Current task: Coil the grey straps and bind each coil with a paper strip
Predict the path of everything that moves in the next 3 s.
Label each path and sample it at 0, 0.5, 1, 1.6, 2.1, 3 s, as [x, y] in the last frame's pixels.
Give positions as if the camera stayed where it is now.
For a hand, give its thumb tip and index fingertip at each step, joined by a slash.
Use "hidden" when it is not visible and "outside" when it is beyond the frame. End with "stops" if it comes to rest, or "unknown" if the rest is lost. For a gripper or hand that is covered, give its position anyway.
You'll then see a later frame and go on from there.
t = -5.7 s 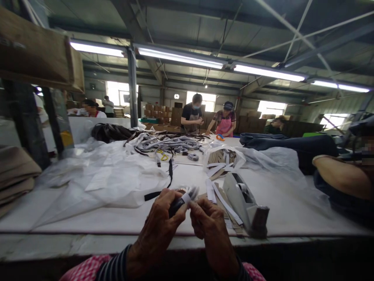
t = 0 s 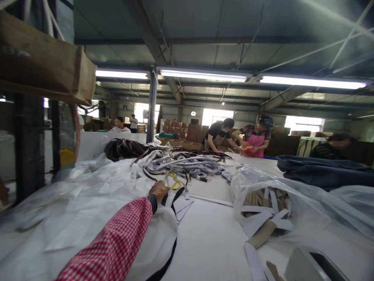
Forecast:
grey strap with metal clasp: hidden [183, 182] [165, 192] hidden outside hidden
left hand: [170, 187]/[167, 185] [185, 184]/[183, 181] [190, 186]/[189, 174] unknown

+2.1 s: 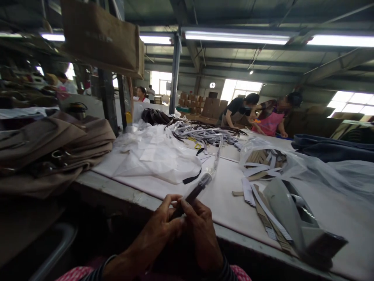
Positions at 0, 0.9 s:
grey strap with metal clasp: [198, 190] [207, 213]
left hand: [187, 213]/[183, 199] [178, 253]/[185, 240]
right hand: [184, 198]/[177, 198] [202, 231]/[199, 229]

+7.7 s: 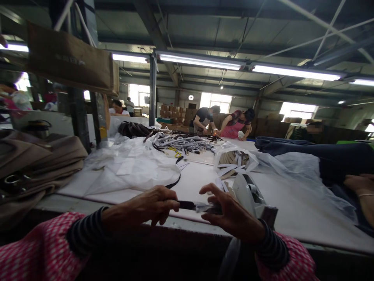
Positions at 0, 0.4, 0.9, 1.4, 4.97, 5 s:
grey strap with metal clasp: [199, 207] [190, 199] [185, 183] [188, 190] [186, 195] [185, 198]
left hand: [182, 204]/[176, 217] [179, 205]/[183, 219] [194, 179]/[192, 174] [184, 222]/[187, 195] [191, 204]/[188, 208] [190, 209]/[186, 213]
right hand: [203, 216]/[200, 196] [194, 200]/[188, 206] [180, 193]/[170, 212] [178, 215]/[172, 228] unknown

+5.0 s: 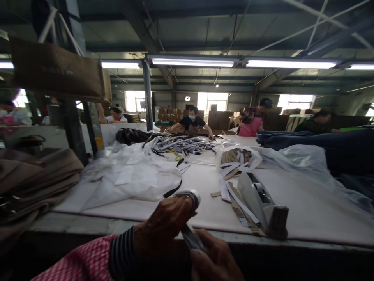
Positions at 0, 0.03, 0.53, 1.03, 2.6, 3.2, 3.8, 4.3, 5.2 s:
grey strap with metal clasp: [188, 203] [187, 206] [193, 201] [192, 184] [182, 205] [177, 197] [179, 210] [183, 205] [183, 200]
left hand: [194, 212]/[191, 218] [193, 219]/[189, 223] [197, 183]/[200, 211] [197, 193]/[198, 197] unknown

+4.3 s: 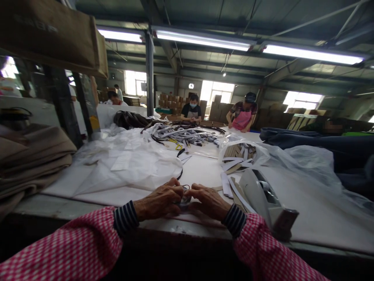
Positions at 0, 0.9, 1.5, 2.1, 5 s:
grey strap with metal clasp: [184, 197] [183, 192] [181, 189] [184, 199] hidden
right hand: [188, 206]/[183, 200] [185, 188]/[187, 190] [181, 190]/[184, 192] [190, 205]/[186, 197] unknown

